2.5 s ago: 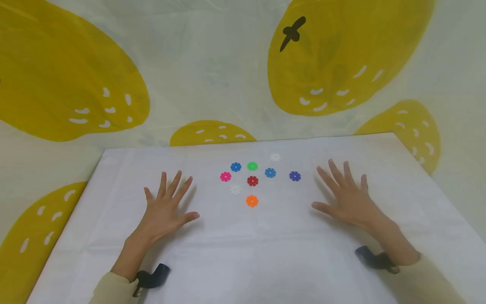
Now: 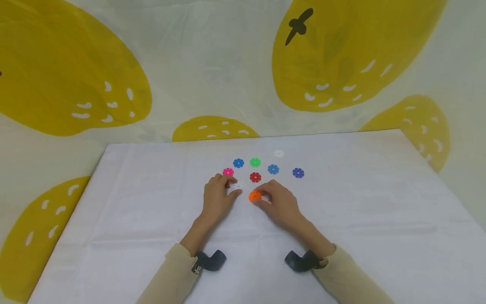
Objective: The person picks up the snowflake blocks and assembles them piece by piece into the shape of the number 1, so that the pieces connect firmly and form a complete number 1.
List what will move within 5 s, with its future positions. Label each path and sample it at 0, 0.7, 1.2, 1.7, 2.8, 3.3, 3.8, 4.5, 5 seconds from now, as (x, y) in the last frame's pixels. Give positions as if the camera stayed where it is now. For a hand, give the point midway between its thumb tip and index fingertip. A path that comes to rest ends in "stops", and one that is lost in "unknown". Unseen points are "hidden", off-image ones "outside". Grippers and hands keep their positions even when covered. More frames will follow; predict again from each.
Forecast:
white snowflake block: (237, 186) (240, 189) (241, 198) (234, 198) (235, 196) (237, 197) stops
left hand: (243, 187) (244, 186) (243, 192) (234, 193) (238, 191) (237, 193) (241, 193) stops
right hand: (260, 198) (261, 196) (259, 195) (254, 197) (250, 201) stops

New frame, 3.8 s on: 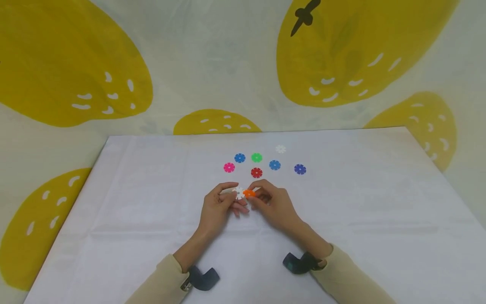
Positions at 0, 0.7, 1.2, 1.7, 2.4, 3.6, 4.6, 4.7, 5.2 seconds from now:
right hand: (254, 196) (253, 201) (252, 197) (254, 194) (253, 196) (269, 170) (263, 173) stops

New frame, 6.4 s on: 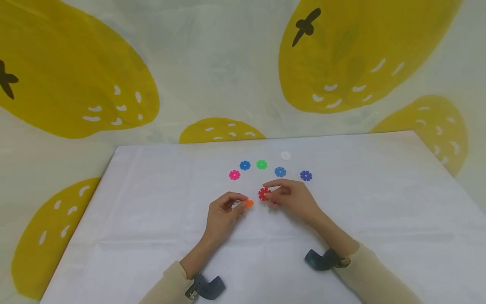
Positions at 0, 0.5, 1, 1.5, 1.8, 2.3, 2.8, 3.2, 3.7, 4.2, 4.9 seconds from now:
white snowflake block: (236, 204) (236, 204) (237, 205) (239, 206) (240, 209) (244, 217) (246, 219) (244, 218) (243, 213) (239, 211) (239, 212)
red snowflake block: (264, 194) (264, 200) (261, 202) (261, 202) (261, 204) stops
left hand: (251, 202) (251, 203) (252, 203) (254, 205) (255, 208) (255, 212) (255, 213) (255, 212) (256, 209) stops
right hand: (270, 191) (270, 198) (268, 200) (266, 199) (266, 201) (266, 205) (265, 206) (265, 206) (266, 202) stops

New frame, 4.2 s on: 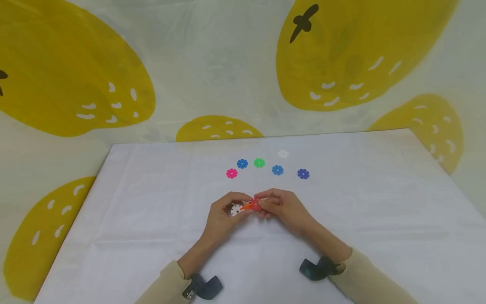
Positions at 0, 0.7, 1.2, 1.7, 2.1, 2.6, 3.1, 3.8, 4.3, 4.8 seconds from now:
right hand: (262, 201) (261, 201) (260, 203) (266, 200) (281, 184) (313, 163) (314, 169) (310, 173) stops

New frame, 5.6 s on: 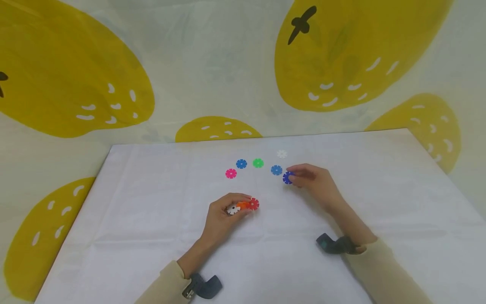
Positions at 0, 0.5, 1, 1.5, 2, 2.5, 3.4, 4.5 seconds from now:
dark blue snowflake block: (289, 177) (276, 186) (266, 196) (262, 199) (262, 201) (259, 202) stops
right hand: (294, 174) (282, 184) (273, 195) (270, 199) (269, 200) (267, 202) (266, 208) (266, 206)

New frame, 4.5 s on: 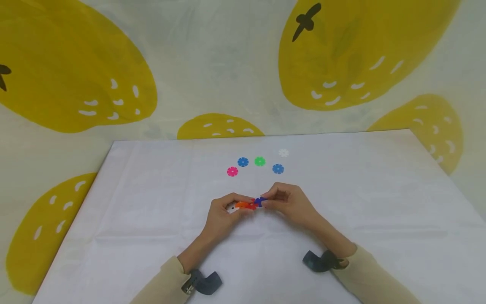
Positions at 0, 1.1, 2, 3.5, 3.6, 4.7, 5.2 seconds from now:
orange snowflake block: (242, 204) (239, 204) (237, 207) (230, 208) stops
red snowflake block: (252, 205) (249, 202) (246, 204) (243, 210) stops
right hand: (268, 204) (266, 197) (264, 200) (282, 172) (285, 167) stops

